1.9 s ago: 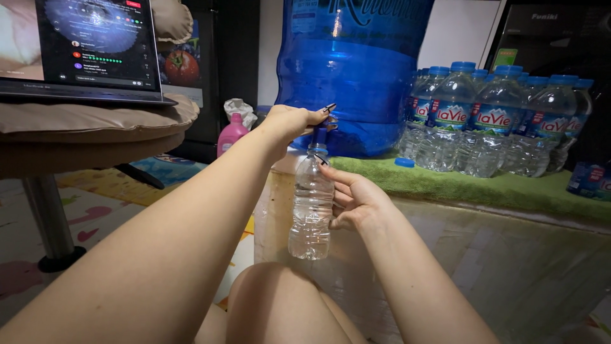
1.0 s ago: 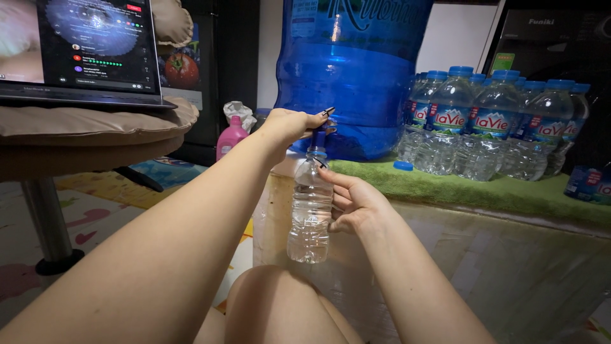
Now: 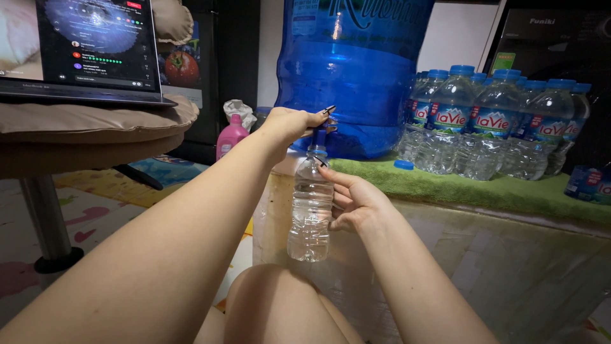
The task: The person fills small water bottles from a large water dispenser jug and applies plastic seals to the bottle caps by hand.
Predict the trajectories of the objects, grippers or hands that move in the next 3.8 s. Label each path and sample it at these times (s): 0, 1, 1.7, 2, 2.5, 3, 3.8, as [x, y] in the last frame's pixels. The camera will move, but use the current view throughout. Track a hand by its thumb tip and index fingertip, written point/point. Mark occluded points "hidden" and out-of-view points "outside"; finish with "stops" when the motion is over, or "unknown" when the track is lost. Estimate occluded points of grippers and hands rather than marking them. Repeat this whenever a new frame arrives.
small clear plastic water bottle: [311, 207] [311, 206] [309, 206] [308, 212] [382, 241] [443, 248] [419, 213]
blue bottle cap: [403, 164] [403, 164] [403, 164] [403, 164] [403, 164] [415, 133] hidden
left hand: [331, 116]/[318, 121] [330, 114]/[321, 119] [327, 115]/[317, 118] [304, 96]/[309, 102] [392, 135]/[393, 132] [408, 139]/[400, 133] [455, 111]/[456, 107]
right hand: [317, 165]/[319, 178] [317, 164]/[319, 178] [315, 167]/[318, 179] [314, 173]/[317, 183] [392, 206]/[399, 209] [458, 212]/[462, 207] [450, 166]/[441, 159]

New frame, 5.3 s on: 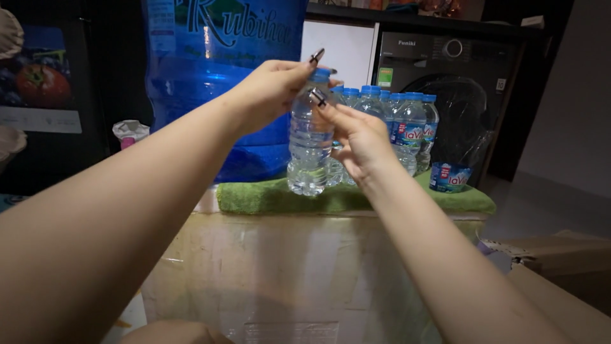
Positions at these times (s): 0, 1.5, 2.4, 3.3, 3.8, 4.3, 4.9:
small clear plastic water bottle: [311, 137] [302, 135] [306, 134] [294, 128] stops
blue bottle cap: [320, 75] [306, 73] [309, 76] [298, 77] stops
blue LaVie plastic label: [450, 178] [450, 178] [450, 178] [408, 161] [387, 152] [336, 186] [336, 182]
left hand: [318, 63]/[334, 76] [327, 60]/[299, 72] [321, 69]/[312, 81] [308, 121]/[289, 75] [320, 137]/[322, 90] [338, 165]/[346, 146] [325, 152]/[324, 150]
right hand: [319, 107]/[321, 104] [297, 136]/[334, 100] [294, 164]/[333, 113] [393, 162]/[409, 135] [405, 165]/[404, 142] [365, 164]/[353, 164] [382, 158]/[373, 164]

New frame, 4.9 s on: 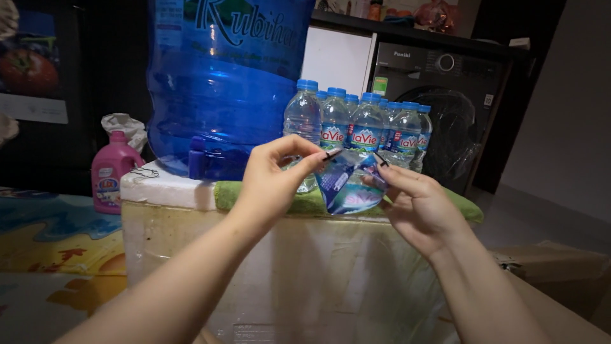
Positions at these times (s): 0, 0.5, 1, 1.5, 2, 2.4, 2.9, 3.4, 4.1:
small clear plastic water bottle: [303, 131] [303, 131] [303, 131] [303, 131] [300, 133] [306, 129] [351, 176] [362, 181] [369, 177]
blue bottle cap: [307, 85] [307, 85] [307, 85] [307, 85] [305, 82] [308, 73] [364, 111] [375, 116] [383, 104]
blue LaVie plastic label: [351, 183] [383, 186] [393, 177] [384, 179] [433, 229] [429, 231] [410, 183] [407, 187] [401, 196]
left hand: [327, 157]/[325, 155] [343, 140]/[343, 118] [310, 143]/[318, 148] [346, 165]/[343, 164] [318, 149]/[275, 120] [329, 152]/[290, 125] [343, 151]/[373, 168] [353, 159]/[367, 165] [354, 148]/[373, 159]
right hand: [380, 165]/[370, 170] [393, 172]/[385, 168] [429, 171]/[419, 169] [420, 179]/[409, 176] [423, 170]/[415, 170] [405, 173]/[403, 175] [384, 141]/[396, 145] [378, 149]/[395, 157] [378, 148]/[368, 141]

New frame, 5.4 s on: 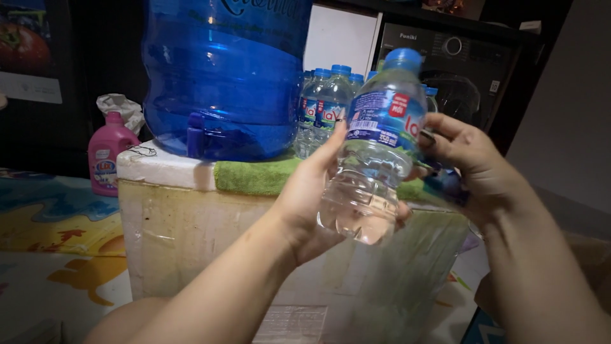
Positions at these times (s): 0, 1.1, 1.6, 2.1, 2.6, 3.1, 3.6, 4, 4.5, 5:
small clear plastic water bottle: [376, 151] [360, 162] [343, 168] [322, 156] [307, 150] [303, 143] [314, 138] [318, 149] [336, 160] [342, 168]
blue bottle cap: [404, 60] [398, 102] [377, 109] [338, 81] [331, 64] [329, 52] [349, 43] [360, 62] [365, 89] [364, 96]
blue LaVie plastic label: [390, 121] [372, 139] [350, 151] [331, 135] [316, 125] [313, 116] [324, 108] [329, 121] [341, 145] [346, 149]
left hand: [344, 118]/[411, 156] [331, 134]/[328, 144] [359, 195]/[343, 180] [312, 157]/[332, 155] [271, 150]/[338, 156] [263, 144]/[344, 149] [275, 132]/[355, 136] [280, 141]/[358, 148] [352, 128]/[355, 133] [367, 174]/[365, 179]
right hand: [420, 141]/[413, 129] [385, 144]/[381, 140] [360, 153]/[359, 140] [381, 162]/[372, 154] [356, 145]/[348, 146] [351, 136]/[344, 134] [364, 130]/[357, 123] [364, 137]/[337, 100] [362, 149]/[350, 117] [375, 133]/[346, 126]

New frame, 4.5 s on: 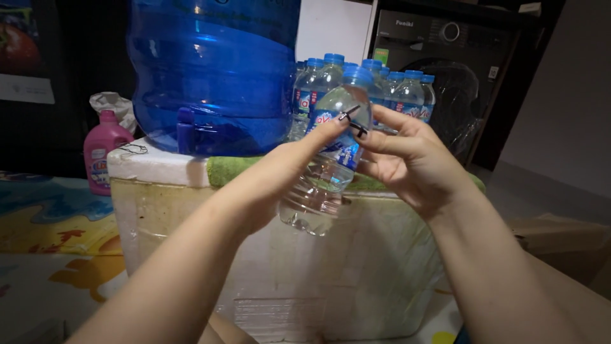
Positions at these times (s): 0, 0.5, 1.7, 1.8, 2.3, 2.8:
small clear plastic water bottle: [330, 153] [337, 160] [329, 171] [331, 170] [382, 141] [422, 130]
blue bottle cap: [358, 76] [357, 84] [342, 96] [346, 96] [383, 59] [450, 72]
blue LaVie plastic label: [335, 137] [341, 141] [330, 145] [332, 146] [383, 117] [428, 116]
left hand: [345, 119]/[350, 124] [362, 166]/[361, 171] [348, 159]/[350, 159] [351, 168]/[359, 164] [392, 188]/[407, 183] [422, 173]/[390, 136]
right hand: [358, 140]/[345, 108] [369, 124]/[340, 117] [344, 128]/[336, 130] [349, 126]/[340, 139] [412, 99]/[372, 100] [409, 150]/[443, 142]

